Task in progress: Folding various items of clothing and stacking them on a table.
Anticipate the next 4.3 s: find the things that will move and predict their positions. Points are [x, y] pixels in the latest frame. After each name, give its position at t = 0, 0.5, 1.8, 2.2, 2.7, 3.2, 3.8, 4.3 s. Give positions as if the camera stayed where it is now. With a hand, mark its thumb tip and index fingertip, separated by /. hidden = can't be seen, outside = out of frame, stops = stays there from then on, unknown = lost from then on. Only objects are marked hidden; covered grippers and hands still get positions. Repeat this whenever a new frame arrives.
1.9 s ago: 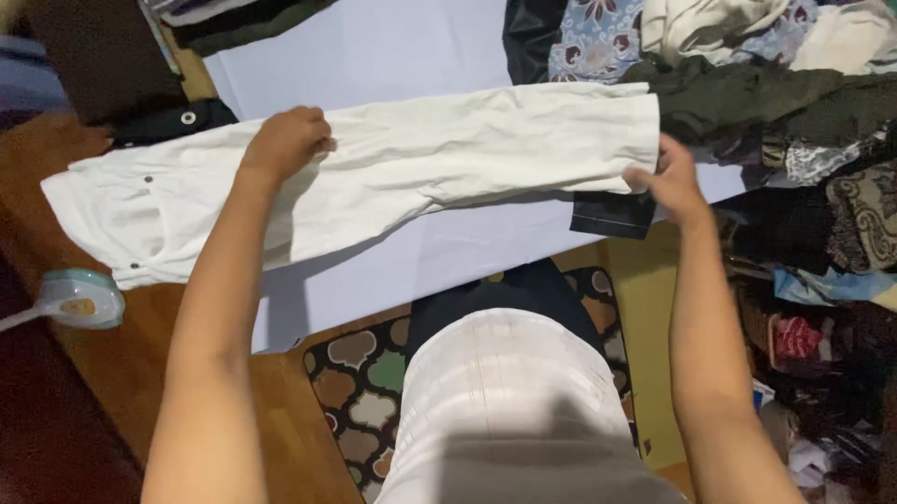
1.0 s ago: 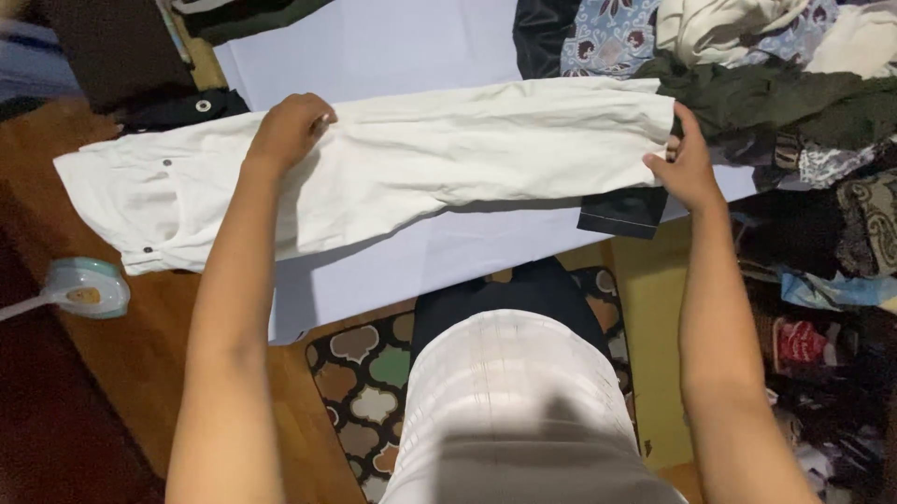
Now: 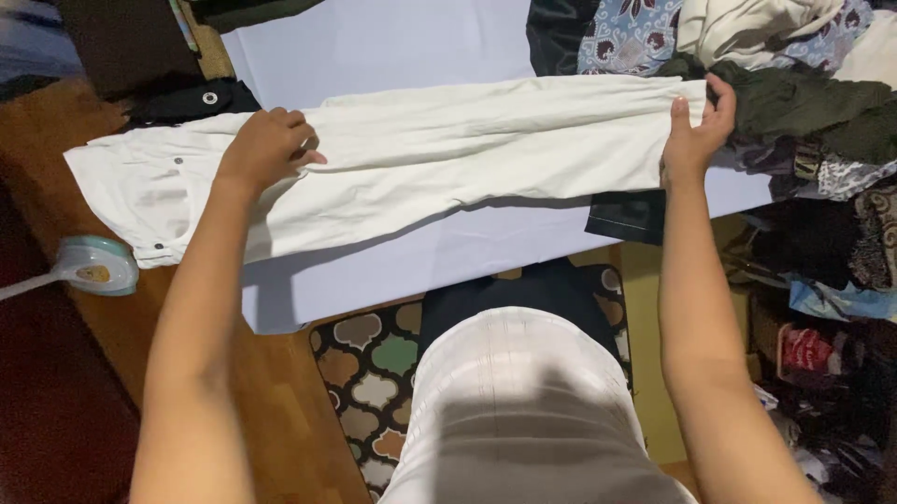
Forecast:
white trousers: [392, 157] [384, 162] [390, 147] [397, 145] [389, 142] [477, 144] [493, 139] [483, 143]
left hand: [324, 160]/[306, 147] [289, 130]/[278, 131] [152, 207]/[139, 202] [168, 214]/[154, 240] [178, 207]/[137, 220] [158, 148]/[146, 138] [273, 61]/[263, 53] [259, 44]/[261, 46]
right hand: [679, 105]/[709, 77] [670, 104]/[699, 75] [638, 122]/[671, 126] [636, 138]/[664, 126] [626, 136]/[641, 116] [781, 182]/[804, 164] [573, 120]/[582, 95] [529, 89]/[532, 88]

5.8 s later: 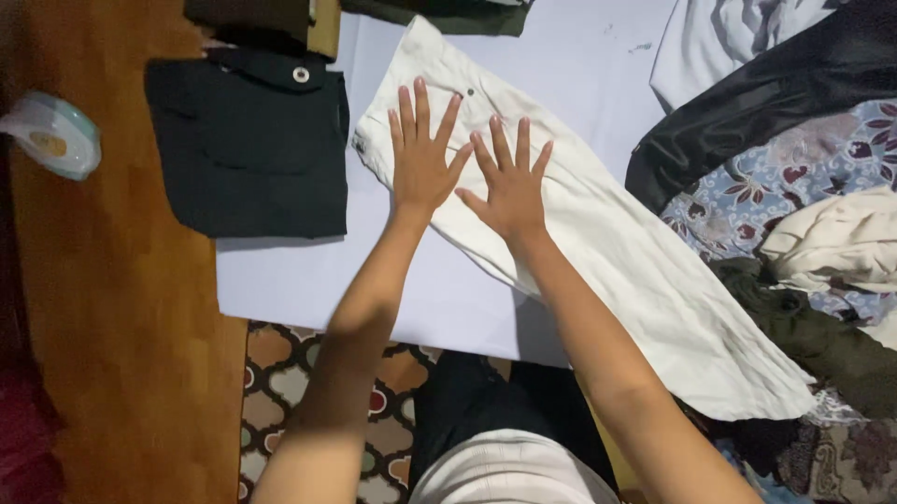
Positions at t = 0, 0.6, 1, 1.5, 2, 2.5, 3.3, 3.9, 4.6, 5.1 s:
white trousers: [575, 231] [580, 229] [585, 219] [587, 230] [629, 236] [607, 210] [535, 175] [539, 174] [545, 207] [536, 199]
left hand: [473, 142]/[456, 92] [483, 135]/[463, 87] [598, 284]/[624, 257] [636, 324]/[671, 308] [643, 322]/[663, 285] [614, 324]/[576, 211] [445, 146]/[430, 126] [473, 134]/[478, 105] [573, 258]/[593, 225] [506, 223]/[490, 188]
right hand: [452, 192]/[472, 132] [525, 273]/[541, 235] [751, 362]/[753, 385] [748, 375]/[750, 369] [783, 390]/[786, 378] [598, 237]/[620, 206] [633, 229]/[685, 229] [623, 252]/[636, 270] [558, 244]/[583, 202] [557, 194]/[559, 175]

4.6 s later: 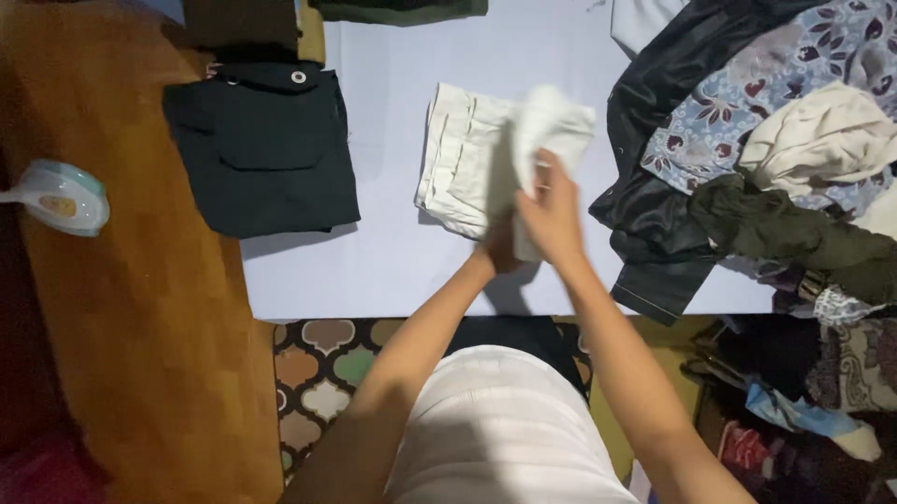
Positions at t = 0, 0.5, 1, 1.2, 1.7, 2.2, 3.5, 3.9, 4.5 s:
white trousers: [502, 165] [494, 160] [477, 162] [474, 161] [481, 168] [496, 170] outside outside outside
light gray garment: [643, 21] [643, 21] [643, 21] [643, 21] [643, 21] [643, 21] [643, 21] [643, 21] outside
left hand: [537, 212]/[550, 178] [469, 189]/[450, 160] [468, 194]/[407, 149] [479, 217]/[484, 176] [474, 231]/[472, 173] [473, 202]/[465, 150] outside unknown
right hand: [518, 196]/[534, 152] [510, 151]/[509, 133] [462, 158]/[483, 102] [456, 158]/[474, 103] [466, 153]/[493, 105] [489, 205]/[545, 173] unknown

